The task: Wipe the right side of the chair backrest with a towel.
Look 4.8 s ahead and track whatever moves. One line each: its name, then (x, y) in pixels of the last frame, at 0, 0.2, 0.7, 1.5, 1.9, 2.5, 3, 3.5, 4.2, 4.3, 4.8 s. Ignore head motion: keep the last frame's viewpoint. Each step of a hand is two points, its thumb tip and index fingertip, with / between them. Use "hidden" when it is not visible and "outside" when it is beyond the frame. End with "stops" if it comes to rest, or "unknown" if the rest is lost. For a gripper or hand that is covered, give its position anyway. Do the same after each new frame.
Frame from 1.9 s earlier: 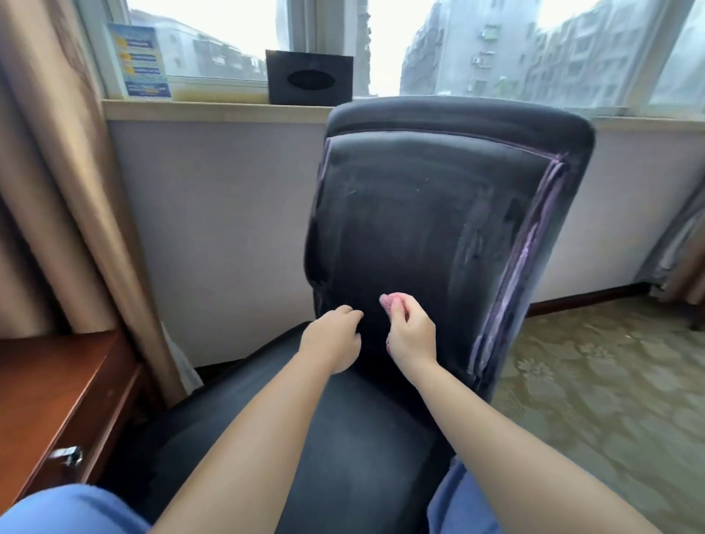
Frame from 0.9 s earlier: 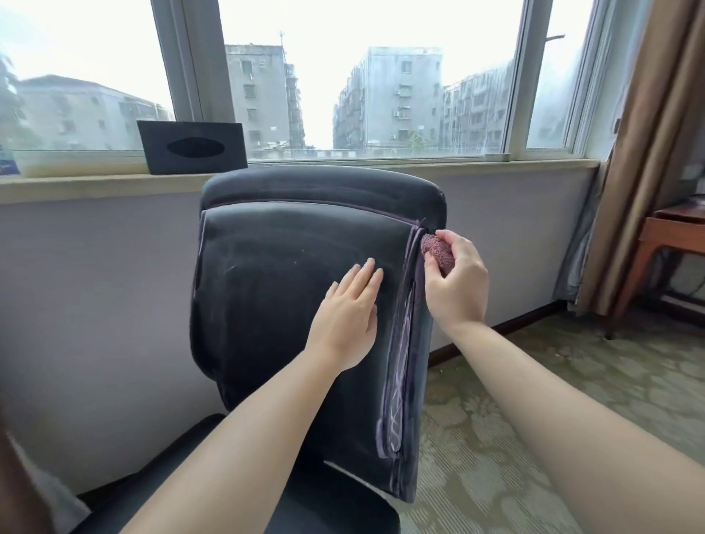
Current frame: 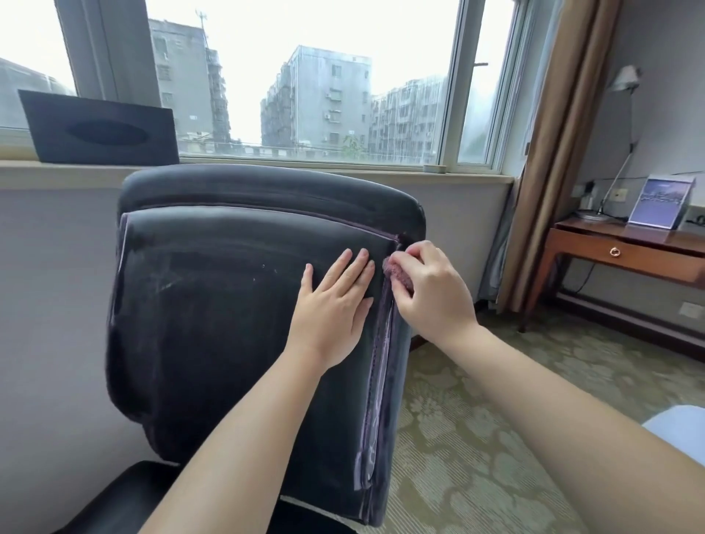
small pink towel: (398, 272) (403, 252) (399, 255) (398, 275) (394, 293) (391, 304) (386, 336) (383, 352) (386, 313) (381, 352) (381, 343)
left hand: (369, 296)/(367, 265) (371, 295)/(371, 257) (366, 314)/(369, 265) (355, 375)/(366, 283) (355, 389)/(366, 285) (354, 397)/(361, 291) (355, 401)/(360, 293) stops
right hand: (395, 273)/(393, 263) (398, 249)/(396, 240) (396, 255)/(391, 253) (396, 273)/(390, 269) (391, 290)/(385, 288) (388, 296)/(380, 295) (382, 329)/(378, 328) (385, 347)/(378, 346) (385, 307)/(380, 307) (381, 352)/(379, 348) (381, 351)/(380, 345)

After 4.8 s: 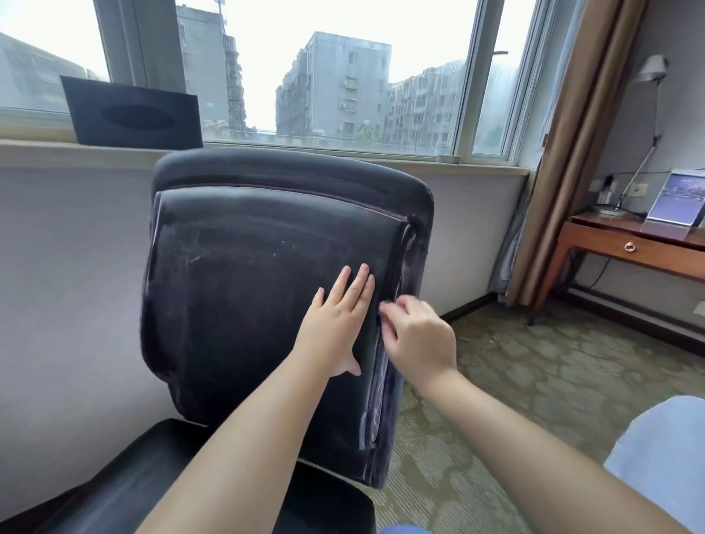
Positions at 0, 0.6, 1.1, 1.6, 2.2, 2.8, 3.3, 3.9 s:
small pink towel: (387, 315) (388, 309) (406, 243) (415, 237) (404, 276) (410, 259) (399, 275) (413, 253)
left hand: (361, 367)/(369, 271) (347, 332)/(370, 271) (356, 298)/(374, 253) (395, 278)/(384, 236) (397, 287)/(385, 236) (395, 289)/(385, 237) (394, 299)/(384, 246) (393, 314)/(381, 244)
right hand: (386, 321)/(386, 316) (389, 317)/(388, 310) (408, 242)/(410, 241) (417, 242)/(419, 231) (410, 279)/(408, 272) (414, 263)/(425, 255) (403, 279)/(404, 269) (419, 250)/(418, 253)

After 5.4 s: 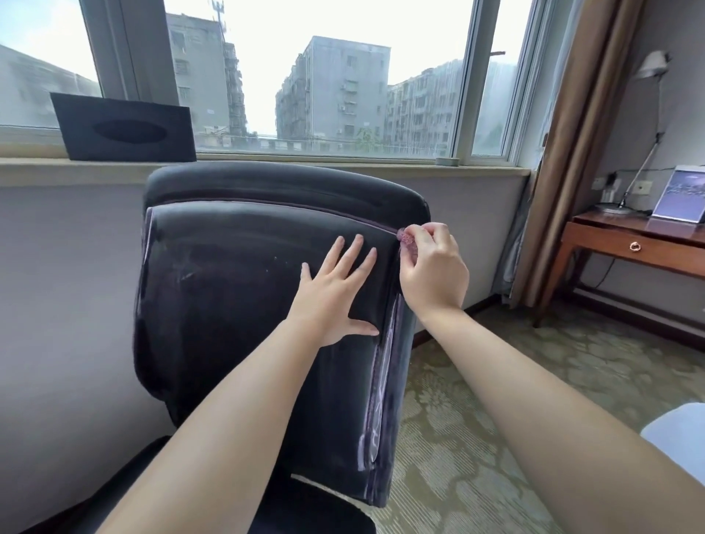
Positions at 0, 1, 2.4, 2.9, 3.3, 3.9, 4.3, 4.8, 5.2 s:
small pink towel: (408, 242) (407, 306) (402, 332) (410, 318) (412, 319) (393, 343) (384, 365) (408, 359) (381, 356)
left hand: (378, 330)/(372, 245) (353, 388)/(368, 282) (357, 400)/(364, 293) (361, 400)/(367, 295) (362, 403)/(367, 296) (361, 399)/(364, 296) (361, 398)/(354, 296) stops
right hand: (406, 243)/(406, 236) (407, 304)/(409, 299) (398, 328)/(396, 323) (401, 306)/(399, 298) (404, 305)/(400, 298) (388, 337)/(385, 331) (380, 357)/(377, 352) (402, 350)/(399, 346) (374, 350)/(372, 346)

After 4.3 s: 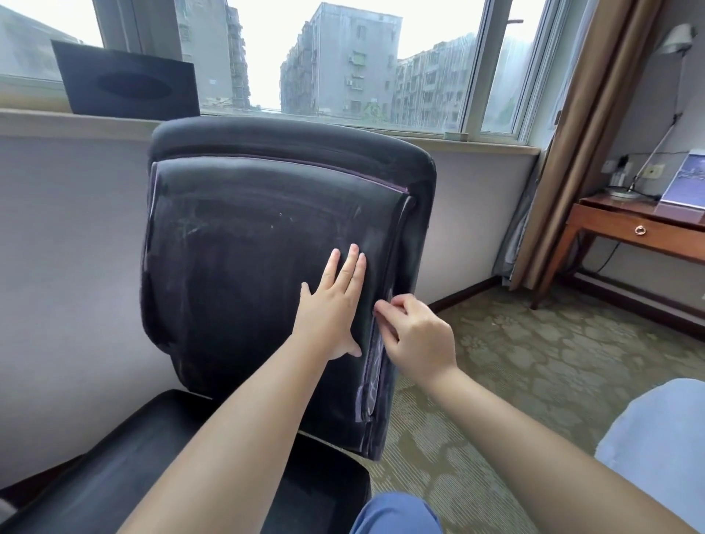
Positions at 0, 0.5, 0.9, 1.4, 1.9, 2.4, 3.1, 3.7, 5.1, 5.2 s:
small pink towel: (386, 319) (408, 314) (383, 311) (383, 322) (389, 303) (385, 327) (379, 349) (376, 385) (376, 350) (371, 384)
left hand: (361, 351)/(358, 252) (361, 350)/(358, 253) (361, 351)/(357, 255) (361, 351)/(356, 258) (361, 350)/(356, 257) (360, 350)/(359, 273) (343, 360)/(350, 308) (336, 380)/(342, 329) (323, 390)/(340, 343) (322, 384)/(339, 347)
right hand: (382, 311)/(379, 307) (403, 305)/(400, 302) (376, 305)/(374, 301) (379, 314)/(378, 311) (383, 295)/(381, 292) (384, 334)/(378, 322) (378, 346)/(374, 343) (371, 383)/(372, 378) (369, 342)/(368, 339) (367, 380)/(365, 374)

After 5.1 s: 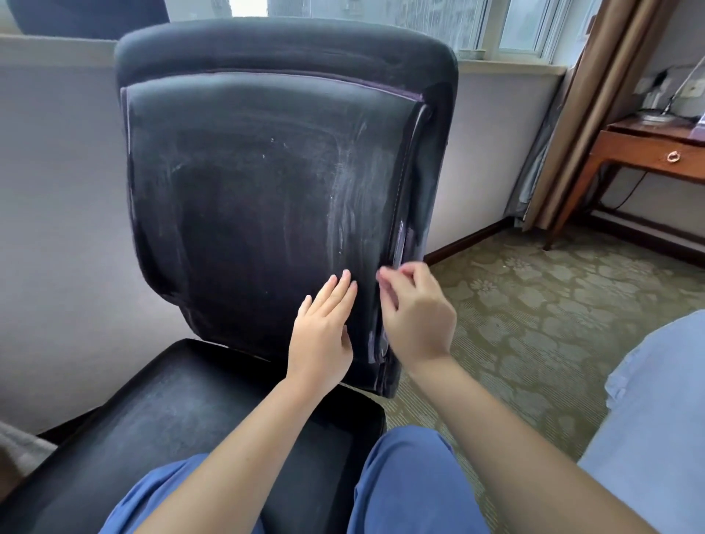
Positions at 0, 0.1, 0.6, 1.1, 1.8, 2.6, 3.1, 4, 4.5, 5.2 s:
small pink towel: (389, 287) (385, 324) (389, 314) (390, 322) (379, 358) (371, 367) (373, 362) (369, 386) (371, 385) (381, 372)
left hand: (335, 331)/(350, 283) (333, 326)/(349, 287) (346, 330)/(357, 278) (349, 336)/(359, 283) (344, 350)/(352, 309) (332, 349)/(343, 313) (336, 351)/(342, 318) (337, 359)/(342, 325) (332, 373)/(344, 333) (330, 376)/(345, 332)
right hand: (382, 280)/(381, 277) (381, 320)/(379, 314) (382, 307)/(379, 301) (384, 317)/(378, 308) (370, 337)/(376, 334) (363, 336)/(368, 343) (364, 337)/(369, 340) (373, 361)/(386, 359) (379, 358)/(392, 359) (380, 350)/(390, 345)

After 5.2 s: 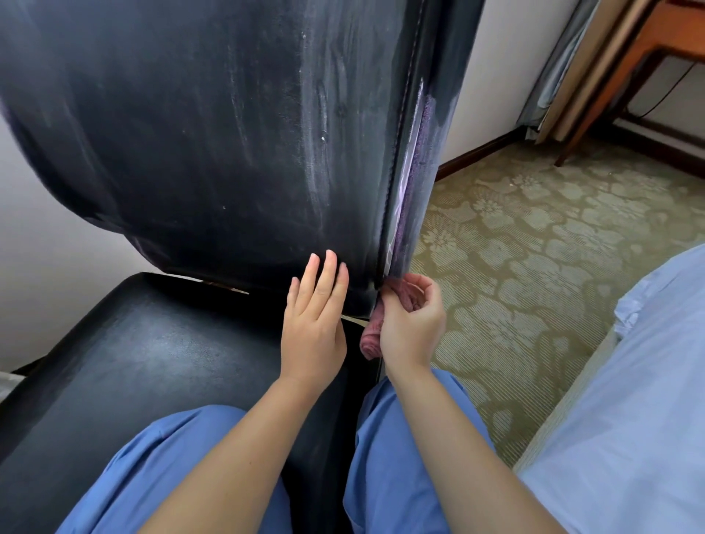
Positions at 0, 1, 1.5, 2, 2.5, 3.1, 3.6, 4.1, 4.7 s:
small pink towel: (386, 310) (398, 239) (382, 292) (399, 275) (403, 224) (407, 218) (416, 185) (427, 137) (426, 84)
left hand: (322, 314)/(339, 262) (337, 279)/(349, 216) (338, 299)/(351, 233) (339, 290)/(347, 234) (352, 250)/(354, 202) (366, 269)/(357, 148) (377, 233)/(366, 95) (386, 214)/(371, 45) (400, 190)/(372, 8)
right hand: (385, 283)/(399, 277) (390, 198)/(402, 197) (376, 259)/(382, 258) (395, 239)/(407, 236) (391, 186)/(399, 179) (394, 183)/(398, 177) (404, 161)/(403, 156) (412, 115)/(411, 107) (411, 57)/(409, 56)

